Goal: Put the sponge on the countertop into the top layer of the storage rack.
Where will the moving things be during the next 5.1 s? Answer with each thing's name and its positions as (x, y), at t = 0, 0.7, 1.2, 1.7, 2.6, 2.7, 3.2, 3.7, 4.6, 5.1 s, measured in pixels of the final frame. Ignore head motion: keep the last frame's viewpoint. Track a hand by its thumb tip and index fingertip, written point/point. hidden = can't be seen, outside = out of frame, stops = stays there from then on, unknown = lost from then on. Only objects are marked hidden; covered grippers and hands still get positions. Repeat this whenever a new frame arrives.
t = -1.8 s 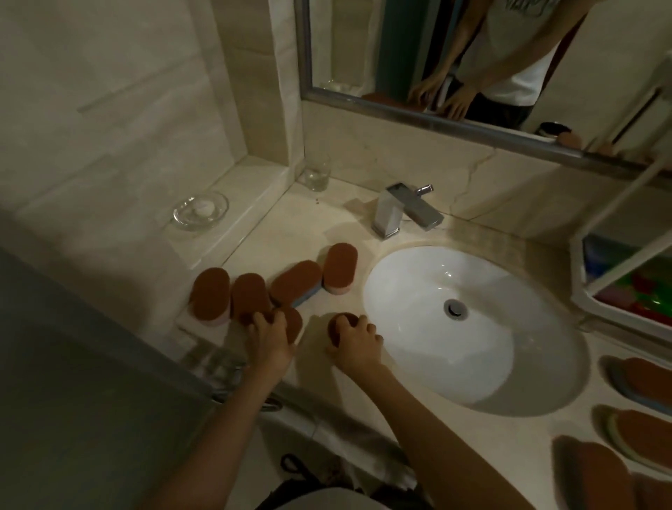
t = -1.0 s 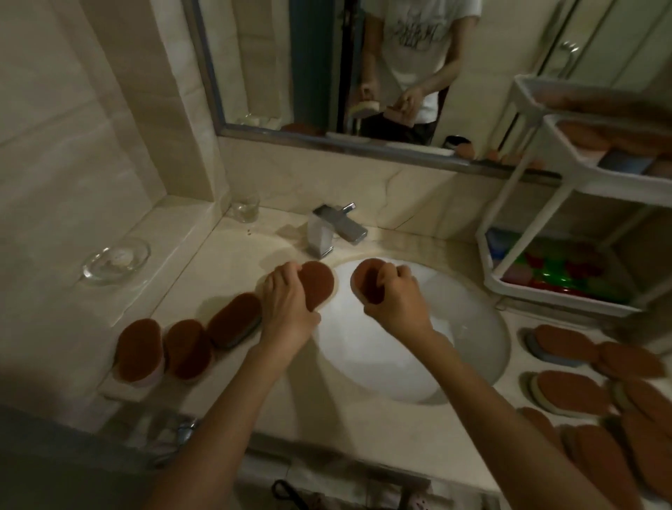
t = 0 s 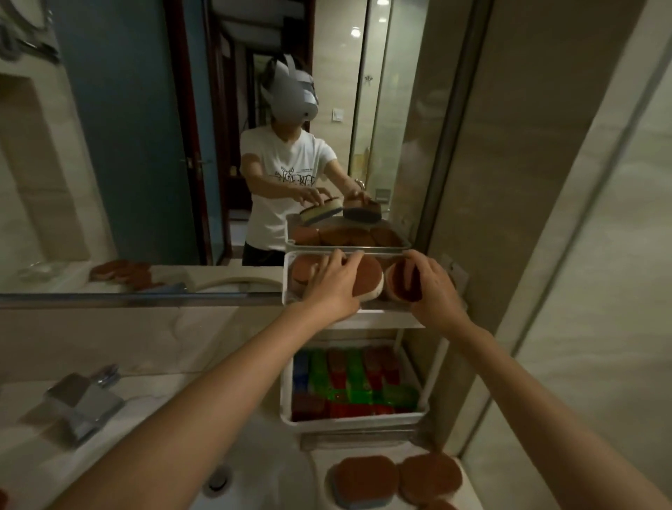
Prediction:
brown-topped yellow oval sponge: (355, 277) (344, 300) (336, 298) stops
brown-topped pink oval sponge: (405, 281) (398, 299) (413, 298) stops
brown-topped blue oval sponge: outside outside outside outside outside outside outside (176, 310) (312, 253) (308, 254)
brown-topped pink oval sponge: outside outside outside outside outside outside outside (246, 302) (349, 255) (345, 258)
left hand: (359, 298)/(361, 245) (354, 298)/(357, 286) (187, 386)/(201, 364) outside outside outside outside (180, 297)/(157, 289) (303, 243)/(297, 249) (303, 244)/(294, 254)
right hand: (404, 302)/(405, 252) (393, 317)/(377, 292) (234, 388)/(230, 380) outside outside outside outside/(59, 509) (245, 299)/(276, 288) (360, 245)/(356, 252) (350, 248)/(356, 246)

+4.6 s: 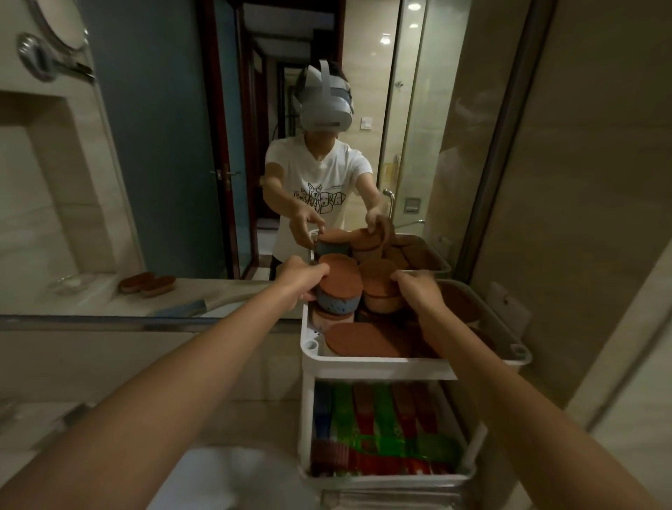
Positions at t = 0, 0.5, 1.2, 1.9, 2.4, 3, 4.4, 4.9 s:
brown-topped blue oval sponge: (338, 283) (333, 285) (338, 290) (339, 297) stops
brown-topped pink oval sponge: outside outside outside outside outside outside (333, 269) (367, 251)
brown-topped pink oval sponge: outside outside outside outside outside outside (386, 272) (418, 278)
left hand: (327, 270)/(321, 275) (328, 270)/(317, 283) (329, 273)/(339, 267) (77, 403)/(99, 397) outside outside (338, 280)/(325, 273) (374, 247)/(357, 247)
right hand: (394, 273)/(388, 280) (382, 276)/(389, 273) (372, 278)/(377, 271) (159, 403)/(155, 385) outside outside (392, 273)/(419, 264) (435, 272)/(426, 276)

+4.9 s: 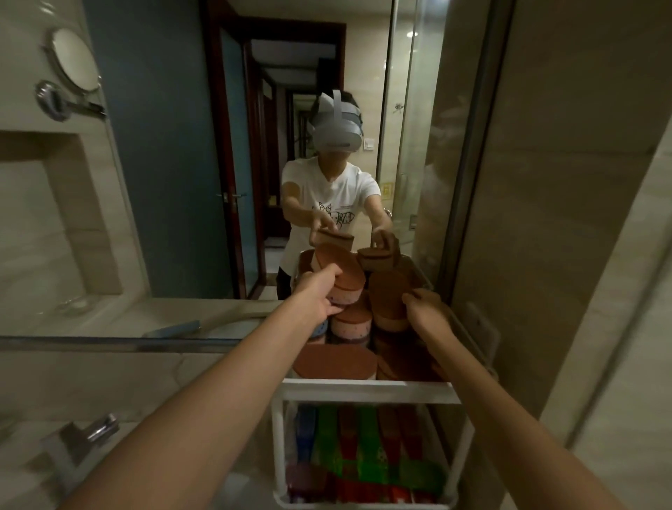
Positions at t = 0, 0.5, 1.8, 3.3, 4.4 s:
brown-topped pink oval sponge: (340, 273) (343, 278) (394, 311) stops
brown-topped pink oval sponge: (391, 299) (388, 309) (431, 308) stops
left hand: (343, 270)/(330, 269) (344, 278)/(338, 275) (395, 330)/(401, 295) outside outside
right hand: (406, 293)/(400, 297) (382, 303)/(382, 293) (421, 311)/(426, 296) outside outside

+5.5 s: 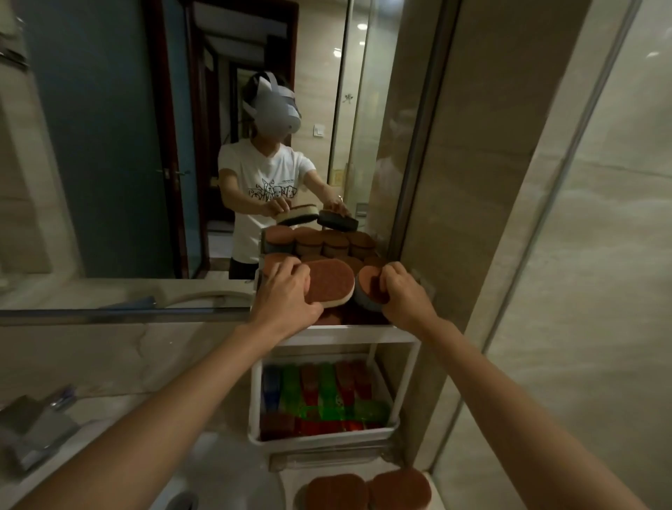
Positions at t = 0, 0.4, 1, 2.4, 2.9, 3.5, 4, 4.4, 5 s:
brown-topped yellow oval sponge: (322, 283) (319, 297) (317, 302) (311, 298) stops
brown-topped blue oval sponge: (374, 288) (369, 300) (371, 301) (378, 301) stops
brown-topped blue oval sponge: outside outside outside outside outside outside (310, 356) (296, 266) (286, 252)
brown-topped pink oval sponge: outside outside outside outside outside outside (355, 366) (338, 276) (322, 252)
left hand: (318, 302)/(305, 290) (316, 310)/(304, 298) (318, 312)/(313, 281) (305, 420)/(298, 390) outside outside (314, 323)/(292, 306) (290, 235)/(273, 225) (271, 235)/(262, 237)
right hand: (389, 300)/(384, 289) (389, 312)/(380, 300) (363, 312)/(363, 285) (349, 419)/(353, 392) outside outside (354, 342)/(377, 334) (345, 258)/(359, 254) (334, 237)/(335, 240)

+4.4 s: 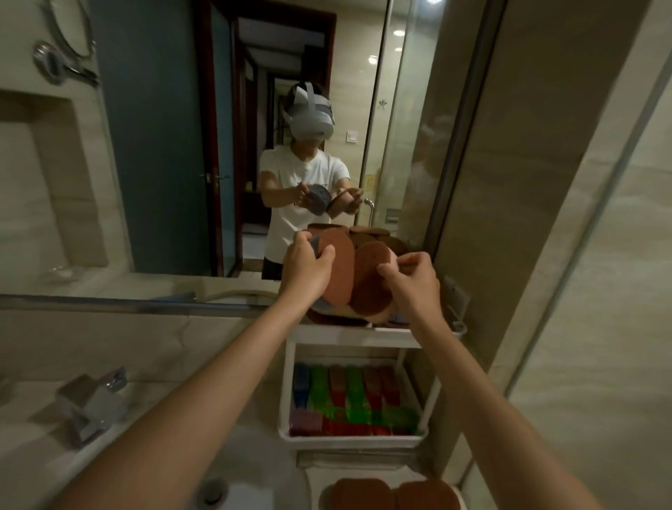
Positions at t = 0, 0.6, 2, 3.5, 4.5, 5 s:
brown-topped blue oval sponge: (333, 267) (320, 253) (314, 255) stops
brown-topped pink oval sponge: (373, 279) (354, 253) (354, 261) stops
brown-topped blue oval sponge: (361, 495) (361, 495) (361, 495) outside (390, 240) (369, 229)
brown-topped yellow oval sponge: outside outside outside outside (432, 254) (387, 264)
left hand: (328, 237)/(311, 228) (307, 237)/(298, 239) (333, 317)/(340, 314) outside (386, 227)/(382, 249) (359, 220)/(360, 225)
right hand: (380, 261)/(394, 258) (368, 241)/(368, 244) (379, 322)/(375, 313) outside (441, 245)/(450, 243) (398, 250)/(404, 252)

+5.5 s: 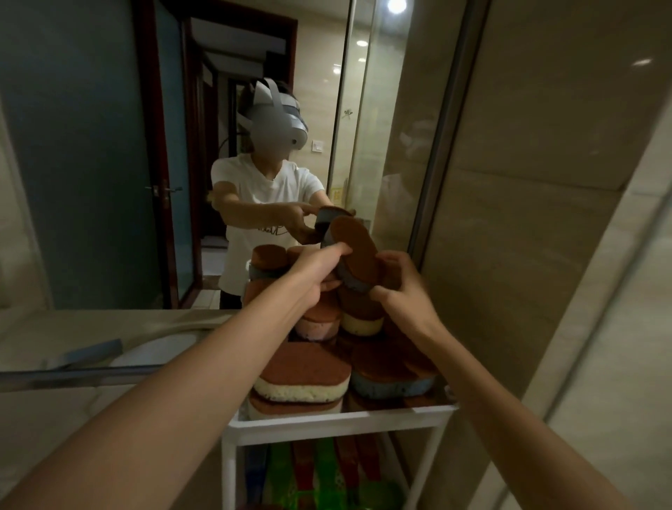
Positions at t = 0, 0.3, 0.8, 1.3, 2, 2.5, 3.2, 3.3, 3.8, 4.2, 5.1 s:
brown-topped blue oval sponge: (353, 253) (394, 269) (403, 300) (396, 303) (397, 308) (397, 308) (397, 308) (397, 308) (397, 308) (397, 308) hidden
brown-topped pink oval sponge: outside outside outside outside outside outside outside outside outside outside (329, 343)
left hand: (350, 248)/(348, 249) (365, 257)/(357, 257) (361, 334)/(367, 289) (367, 319)/(374, 294) (357, 309)/(378, 302) outside outside outside outside outside (314, 379)/(335, 289)
right hand: (367, 285)/(373, 254) (390, 284)/(408, 270) (394, 308)/(412, 286) (385, 310)/(400, 291) (421, 327)/(424, 305) outside outside outside outside outside (404, 394)/(423, 355)

